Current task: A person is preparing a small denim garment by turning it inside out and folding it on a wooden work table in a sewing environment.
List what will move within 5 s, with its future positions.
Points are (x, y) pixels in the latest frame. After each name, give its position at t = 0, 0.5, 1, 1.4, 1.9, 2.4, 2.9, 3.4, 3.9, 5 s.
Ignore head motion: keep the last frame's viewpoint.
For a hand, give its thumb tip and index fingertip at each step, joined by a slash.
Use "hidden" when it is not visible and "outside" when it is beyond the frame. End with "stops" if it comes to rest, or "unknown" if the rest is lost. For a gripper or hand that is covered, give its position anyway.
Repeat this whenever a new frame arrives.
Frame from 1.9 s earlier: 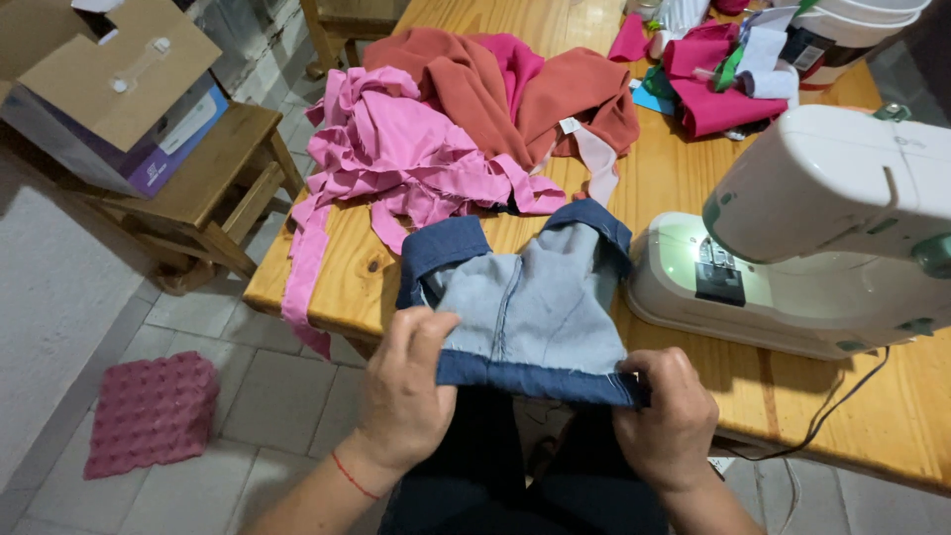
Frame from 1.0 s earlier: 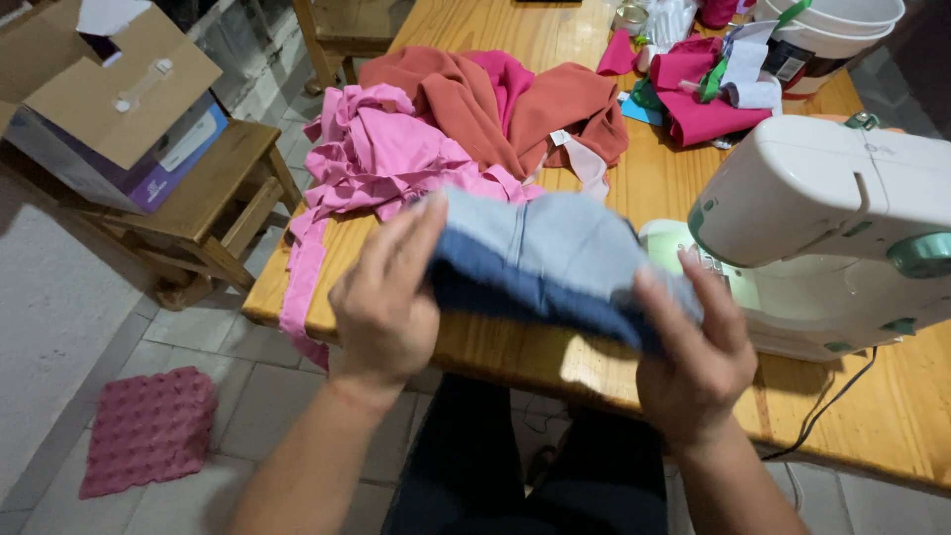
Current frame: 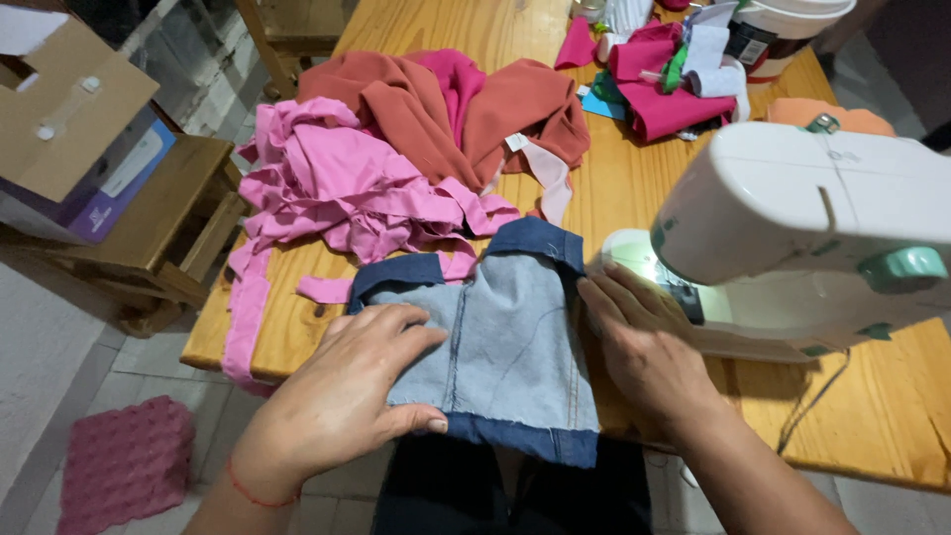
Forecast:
small blue denim shorts: (487, 342) (472, 350) (445, 320) (465, 329) (459, 352) (454, 345) (472, 311) (477, 326) (470, 333) (489, 296)
left hand: (449, 424)/(440, 341) (399, 244)/(389, 252) (348, 216)/(342, 219) (408, 428)/(396, 429) (421, 442)/(395, 437) (383, 408)/(392, 399) (410, 405)/(398, 447) (373, 328)/(390, 349) (361, 406)/(370, 377) (363, 360)/(354, 338)
right hand: (620, 316)/(583, 285) (513, 221)/(529, 187) (565, 210)/(575, 209) (515, 437)/(526, 426) (455, 283)/(450, 248) (380, 238)/(399, 240) (474, 132)/(478, 139) (392, 258)/(381, 258) (445, 244)/(422, 218) (484, 395)/(481, 385)

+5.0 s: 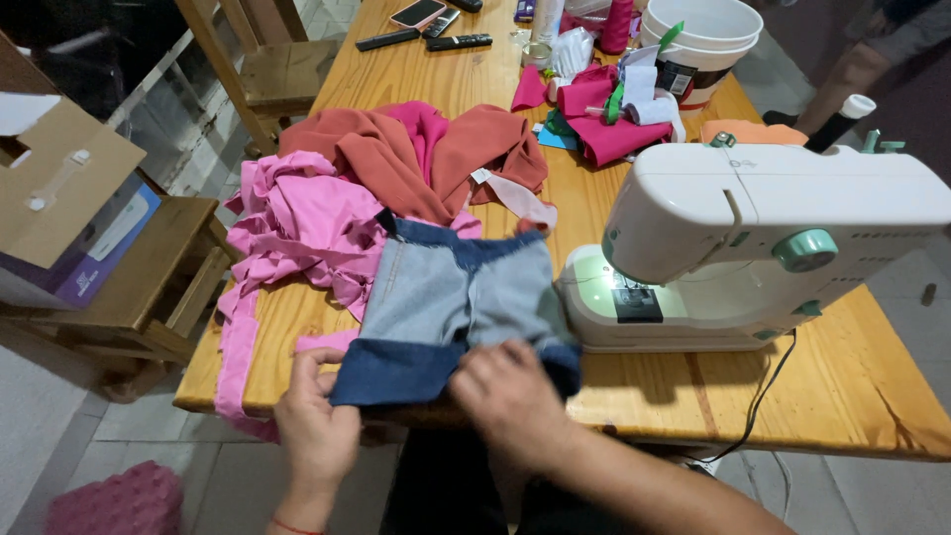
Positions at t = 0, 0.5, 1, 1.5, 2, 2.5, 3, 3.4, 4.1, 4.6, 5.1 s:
left hand: (352, 381)/(341, 361) (365, 411)/(365, 381) (350, 413)/(356, 377) (354, 408)/(366, 371) (443, 432)/(450, 427) (417, 404)/(409, 403) (444, 375)/(448, 401) (451, 379)/(448, 400) (459, 393)/(455, 403) (464, 410)/(459, 409) (408, 414)/(389, 396)
right hand: (465, 398)/(462, 390) (467, 393)/(463, 364) (496, 383)/(484, 372) (501, 374)/(489, 367) (497, 390)/(478, 348) (496, 397)/(474, 348) (450, 430)/(439, 418) (437, 423)/(435, 407) (469, 395)/(467, 352) (475, 405)/(464, 385) (506, 399)/(486, 385)

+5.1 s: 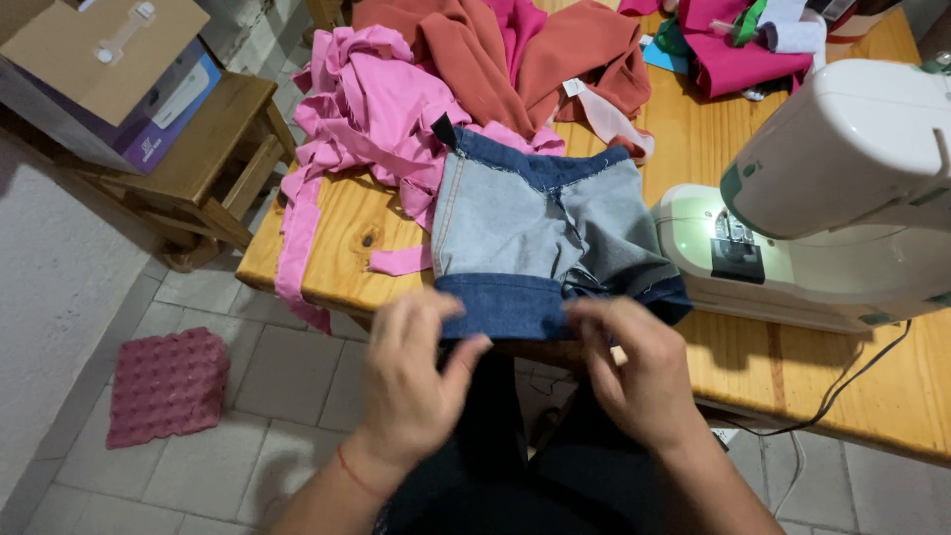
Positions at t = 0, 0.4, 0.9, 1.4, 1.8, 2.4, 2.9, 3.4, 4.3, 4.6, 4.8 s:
small blue denim shorts: (553, 238) (544, 240) (548, 240) (545, 239) (543, 243) (541, 243) (540, 245) (533, 243) (540, 242) (534, 240) (543, 242)
left hand: (478, 330)/(459, 309) (449, 241)/(432, 245) (451, 248)/(440, 261) (429, 245)/(416, 249) (446, 300)/(423, 293) (426, 338)/(441, 313) (422, 339)/(427, 320) (441, 351)/(423, 325) (429, 350)/(421, 349) (444, 355)/(415, 338) (441, 346)/(430, 329)
right hand: (577, 334)/(559, 316) (554, 277)/(562, 284) (548, 270)/(542, 293) (571, 282)/(575, 289) (556, 296)/(566, 292) (541, 339)/(539, 315) (562, 330)/(554, 320) (494, 283)/(485, 262) (448, 260)/(436, 250) (478, 264)/(458, 231) (511, 348)/(509, 318)

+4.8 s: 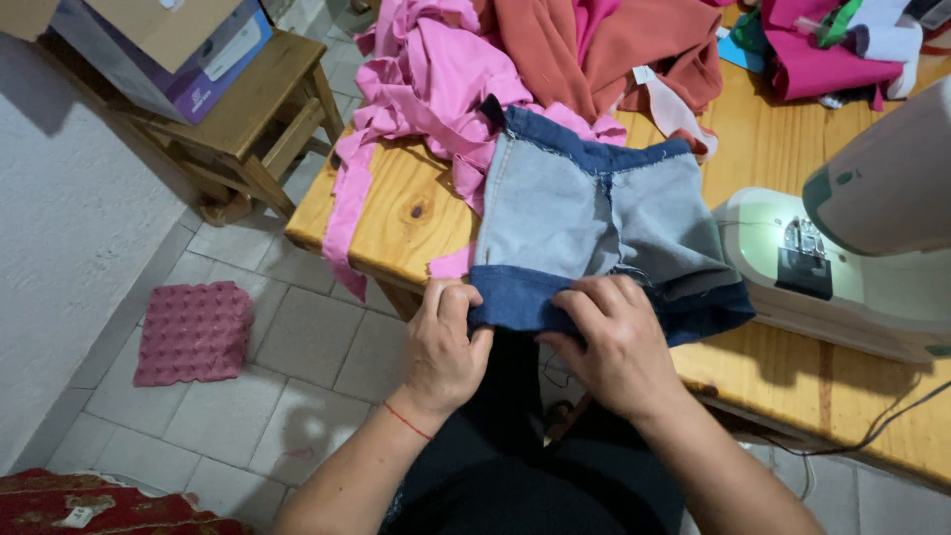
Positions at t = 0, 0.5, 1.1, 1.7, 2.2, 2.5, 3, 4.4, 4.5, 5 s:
small blue denim shorts: (602, 226) (602, 227) (590, 230) (588, 238) (591, 213) (562, 231) (557, 235) (574, 241) stops
left hand: (482, 320)/(475, 302) (459, 311)/(469, 297) (419, 283)/(431, 256) (641, 169)/(622, 147) (571, 111)/(571, 105) (583, 109)/(607, 103) (672, 142)/(640, 147) (629, 318)/(648, 303) (622, 306)/(634, 306) (662, 387)/(675, 379)
right hand: (555, 331)/(558, 300) (602, 324)/(599, 301) (684, 332)/(697, 323) (636, 332)/(656, 346) (695, 347)/(700, 341) (611, 378)/(598, 373) (666, 324)/(647, 307) (711, 333)/(717, 321) (718, 331)/(721, 319) (724, 324)/(721, 312)

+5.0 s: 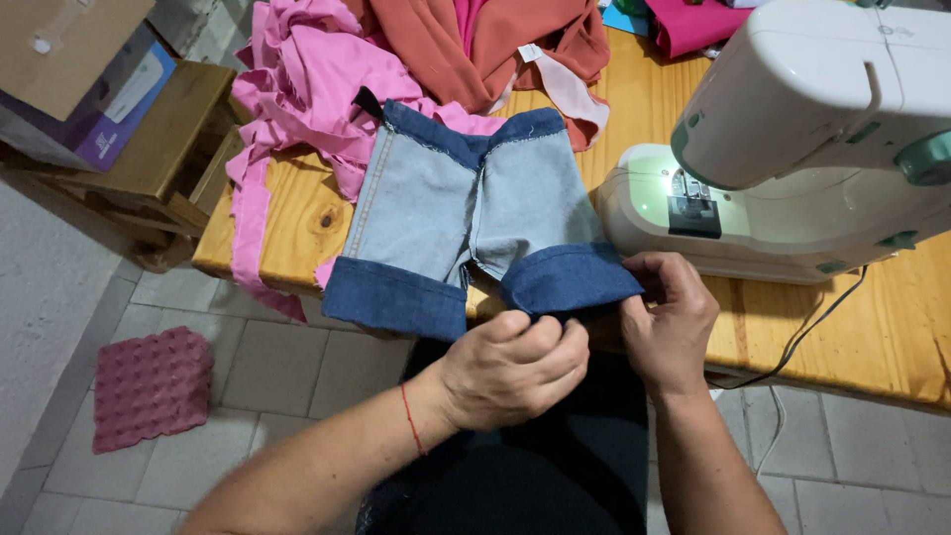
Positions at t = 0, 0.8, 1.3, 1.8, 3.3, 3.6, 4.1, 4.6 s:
small blue denim shorts: (475, 223) (480, 227) (491, 229) (471, 208) (602, 222) (626, 241) (563, 241) (560, 247)
left hand: (566, 352)/(581, 342) (532, 350)/(522, 366) (554, 215)/(562, 220) (481, 158)/(489, 144) outside outside (426, 100)/(382, 94) (477, 134)/(473, 120)
right hand: (633, 281)/(626, 271) (646, 302)/(634, 267) (621, 258)/(608, 252) (658, 148)/(639, 162) (805, 146)/(766, 159) (871, 179)/(850, 179) (759, 188)/(719, 217) (721, 184)/(684, 214)

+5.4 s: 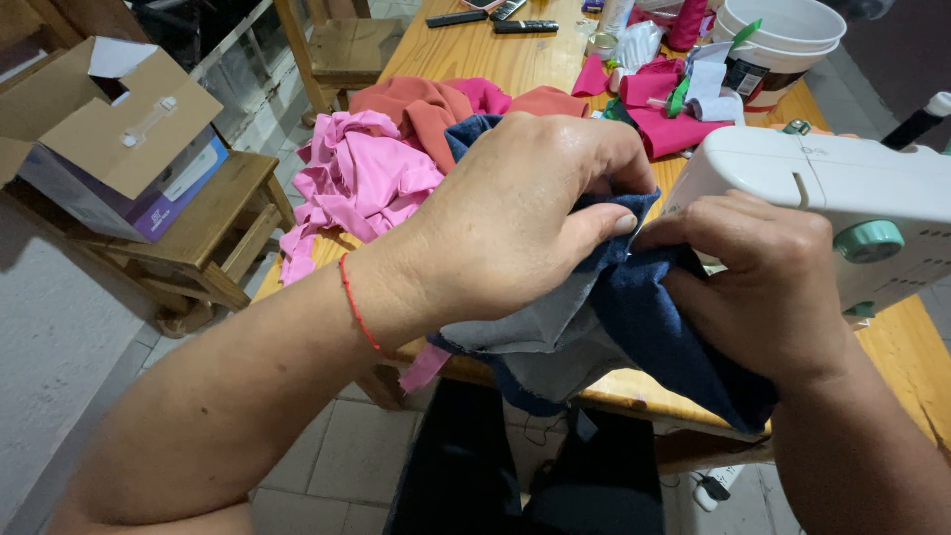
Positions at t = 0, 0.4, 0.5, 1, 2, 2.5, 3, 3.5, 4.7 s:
small blue denim shorts: (580, 309) (520, 275) (500, 278) (489, 294) (480, 286) (504, 291) stops
left hand: (628, 218)/(640, 200) (587, 99)/(599, 111) (668, 147)/(666, 150) (464, 251)/(467, 221) (409, 244)/(389, 246) (428, 282)/(406, 272) (415, 322)/(397, 324) (413, 328)/(400, 331) (421, 345)/(403, 339)
right hand: (677, 256)/(640, 245) (636, 277)/(630, 262) (611, 302)/(601, 278) (628, 309)/(630, 275) (531, 383)/(546, 388) (601, 328)/(617, 332) (564, 409)/(588, 414) (612, 395)/(625, 410) (574, 400)/(602, 392)

